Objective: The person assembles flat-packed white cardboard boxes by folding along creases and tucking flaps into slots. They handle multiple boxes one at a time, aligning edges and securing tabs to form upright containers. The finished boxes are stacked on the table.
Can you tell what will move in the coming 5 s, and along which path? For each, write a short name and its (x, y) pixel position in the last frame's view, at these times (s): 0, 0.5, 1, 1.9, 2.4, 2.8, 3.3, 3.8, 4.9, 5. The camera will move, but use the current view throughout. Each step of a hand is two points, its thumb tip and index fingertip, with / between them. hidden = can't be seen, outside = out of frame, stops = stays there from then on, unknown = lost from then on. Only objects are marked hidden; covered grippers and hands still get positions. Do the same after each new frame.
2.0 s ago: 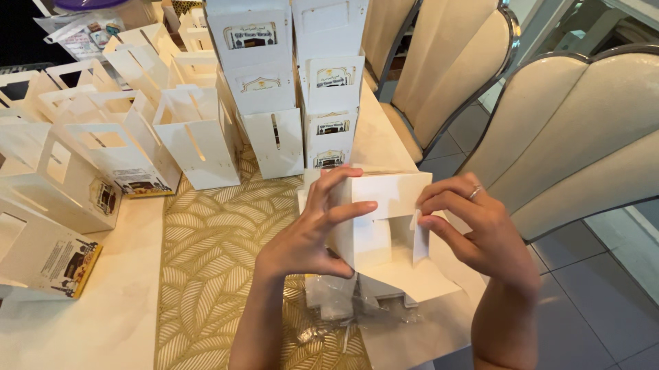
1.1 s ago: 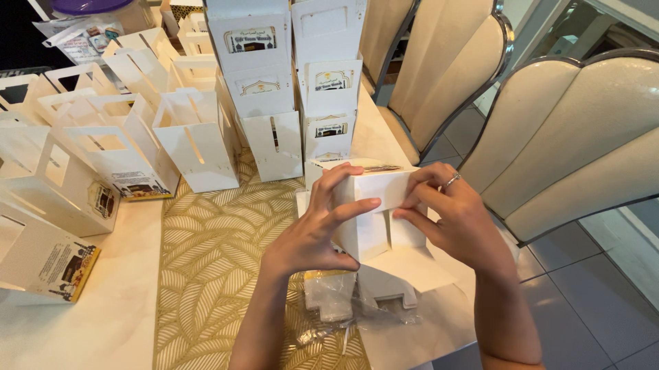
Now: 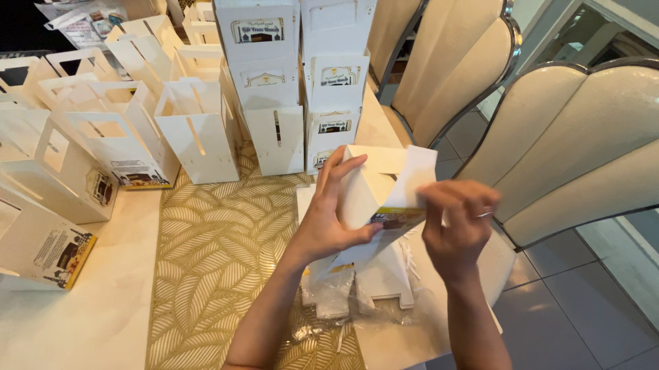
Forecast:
left hand: (379, 233)/(362, 158) (385, 236)/(362, 162) (372, 245)/(356, 163) (350, 245)/(341, 164) (362, 259)/(384, 199) (364, 262)/(389, 198) (370, 262)/(393, 198) (370, 261)/(393, 198) (373, 261)/(405, 205) (372, 260)/(401, 203)
right hand: (429, 192)/(432, 187) (389, 216)/(393, 215) (404, 211)/(408, 218) (413, 213)/(427, 209) (402, 195)/(404, 187) (399, 197)/(404, 193) (405, 192)/(409, 189) (403, 189)/(409, 186) (426, 195)/(438, 192) (444, 189)/(453, 187)

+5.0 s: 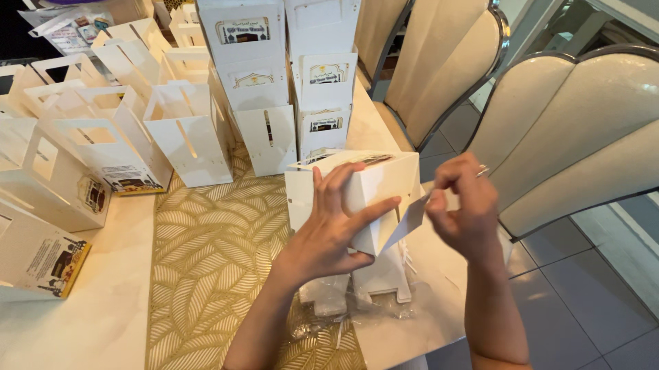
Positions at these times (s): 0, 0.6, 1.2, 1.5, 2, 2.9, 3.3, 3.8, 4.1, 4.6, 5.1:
white cardboard gift box: (366, 200) (375, 191) (380, 190) (380, 190) (375, 178) (374, 176) (378, 178) (380, 193) (348, 215) (287, 201) (197, 210)
left hand: (367, 258)/(393, 200) (353, 242)/(352, 163) (364, 238)/(371, 182) (367, 235)/(374, 185) (366, 232)/(379, 197) (365, 235)/(381, 201) (367, 239)/(385, 204) (369, 249)/(361, 176) (282, 164)/(326, 154) (214, 221)/(277, 225) (183, 251)/(157, 250)
right hand: (436, 185)/(444, 183) (411, 223)/(406, 204) (425, 207)/(425, 193) (418, 206)/(419, 219) (409, 204)/(413, 214) (407, 206)/(412, 197) (408, 203)/(418, 199) (421, 214)/(436, 181) (473, 245)/(429, 173) (301, 251)/(303, 175) (235, 232)/(228, 189)

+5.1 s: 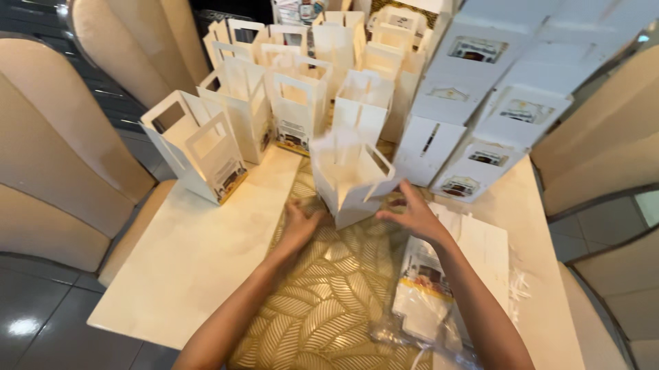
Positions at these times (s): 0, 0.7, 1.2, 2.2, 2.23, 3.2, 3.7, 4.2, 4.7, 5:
white cardboard gift box: (350, 183) (317, 183) (303, 184) (303, 184) (303, 184) (303, 184) (284, 208) (281, 217) (285, 215) (294, 210)
white cardboard gift box: (198, 149) (198, 149) (215, 155) (372, 120) (361, 120) (340, 83) (324, 107) (282, 155) (288, 155) (298, 148)
left hand: (324, 210)/(301, 199) (215, 180)/(181, 167) (211, 173)/(146, 151) (301, 223)/(252, 131) (302, 215)/(248, 127) (273, 179)/(223, 134) (270, 201)/(240, 155) (267, 196)/(235, 153) (262, 198)/(227, 151) (291, 218)/(249, 161)
right hand: (376, 216)/(383, 178) (334, 217)/(355, 150) (318, 202)/(356, 151) (435, 69)/(439, 82) (431, 69)/(431, 78) (321, 129)/(320, 107) (317, 156)/(322, 130) (305, 193)/(314, 117) (342, 188)/(345, 117) (319, 228)/(308, 170)

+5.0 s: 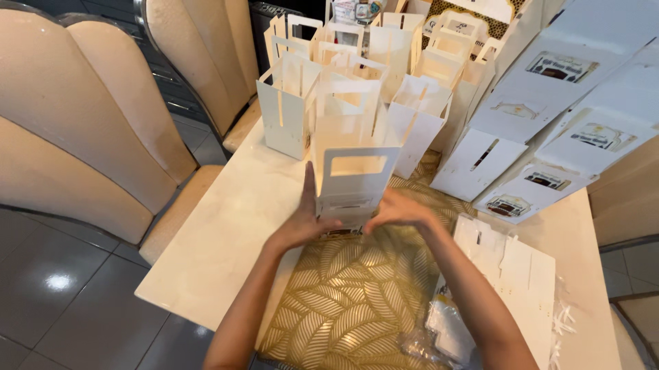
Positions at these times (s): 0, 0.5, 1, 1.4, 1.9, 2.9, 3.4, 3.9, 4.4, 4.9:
white cardboard gift box: (345, 216) (436, 191) (487, 159) (411, 123) (400, 157) (385, 180) (392, 184) (389, 190) (386, 199) (388, 203)
white cardboard gift box: (353, 154) (503, 116) (614, 108) (546, 85) (518, 102) (413, 113) (428, 107) (429, 111) (434, 120) (426, 136)
white cardboard gift box: (416, 120) (409, 124) (396, 142) (379, 177) (377, 188) (375, 201) (379, 217) (377, 221) stops
left hand: (342, 223)/(305, 162) (404, 127)/(406, 106) (377, 140)/(378, 128) (354, 161)/(347, 158) (347, 159)/(350, 147) (356, 149)/(357, 120) (368, 172)/(366, 117) (374, 216)/(357, 145) (372, 222)/(359, 149) (378, 211)/(360, 144)
right hand: (366, 236)/(356, 176) (454, 196)/(472, 149) (533, 175)/(565, 132) (463, 145)/(482, 110) (433, 177)/(436, 144) (416, 174)/(444, 109) (429, 168)/(430, 130) (427, 170)/(438, 132) (426, 178)/(442, 136) (406, 229)/(402, 180)

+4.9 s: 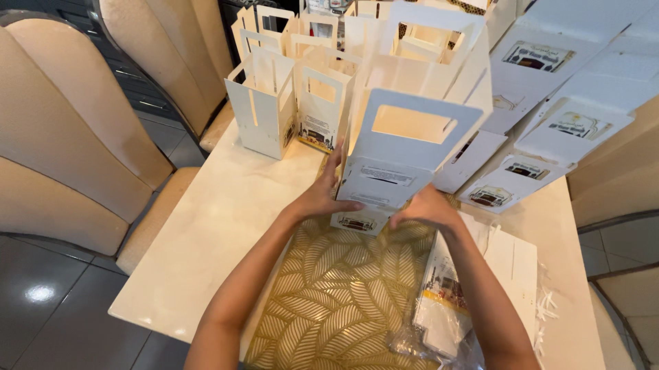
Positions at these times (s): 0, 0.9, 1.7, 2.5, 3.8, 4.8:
white cardboard gift box: (371, 200) (404, 174) (489, 116) (473, 117) (384, 168) (385, 160)
white cardboard gift box: (407, 128) (496, 85) (623, 72) (612, 83) (451, 60) (437, 56)
white cardboard gift box: (358, 221) (372, 197) (387, 131) (381, 135) (364, 203) (366, 195)
white cardboard gift box: (262, 107) (258, 110) (370, 195) (354, 202) (350, 226) (353, 226)
left hand: (361, 208)/(339, 139) (279, 129)/(216, 104) (351, 220)/(330, 144) (351, 177)/(348, 135) (331, 151)/(330, 112) (353, 178)/(334, 116)
right hand: (390, 226)/(384, 175) (410, 195)/(415, 169) (476, 153)/(496, 100) (461, 148)/(478, 116) (394, 188)/(388, 143) (379, 209)/(382, 164)

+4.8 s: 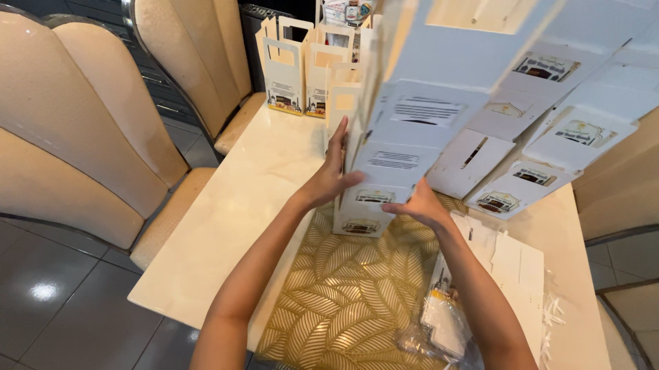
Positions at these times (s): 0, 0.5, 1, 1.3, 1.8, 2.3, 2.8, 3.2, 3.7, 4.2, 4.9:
white cardboard gift box: (391, 161) (497, 119) (592, 31) (573, 10) (476, 69) (382, 64) (406, 42) (449, 40) (465, 39) (470, 40) (460, 28)
white cardboard gift box: (443, 62) (607, 43) (602, 32) (599, 25) (593, 12) (425, 6) (430, 2) (475, 1) outside outside outside
white cardboard gift box: (373, 195) (441, 164) (462, 83) (437, 57) (404, 110) (357, 115) (384, 104) (420, 99) (436, 98) (438, 100) (435, 91)
white cardboard gift box: (360, 224) (398, 196) (387, 119) (353, 95) (357, 144) (339, 155) (368, 149) (400, 139) (416, 137) (417, 139) (421, 131)
white cardboard gift box: (343, 98) (346, 108) (337, 115) (344, 152) (337, 173) (331, 182) (362, 180) (394, 170) (409, 167) (411, 166) (417, 160)
tall stack of nested white boxes: (582, 134) (582, 134) (582, 134) (582, 134) (582, 134) (582, 134) (582, 134) (582, 134) (582, 134) (582, 125) (580, 107)
left hand: (362, 177)/(343, 119) (339, 116)/(310, 90) (331, 107)/(334, 103) (329, 140)/(333, 133) (331, 154)/(334, 144) (331, 164)/(292, 127) (378, 168)/(340, 119) (400, 158)/(374, 114) (416, 156)/(391, 111) (415, 162)/(395, 118) (422, 148)/(396, 110)
right hand: (385, 209)/(388, 166) (444, 185)/(452, 157) (457, 115)/(492, 71) (424, 86)/(448, 45) (403, 133)/(414, 102) (363, 133)/(401, 76) (393, 123)/(425, 70) (431, 127)/(446, 103) (476, 139)/(478, 125) (581, 151)/(625, 130) (539, 184)/(572, 158)

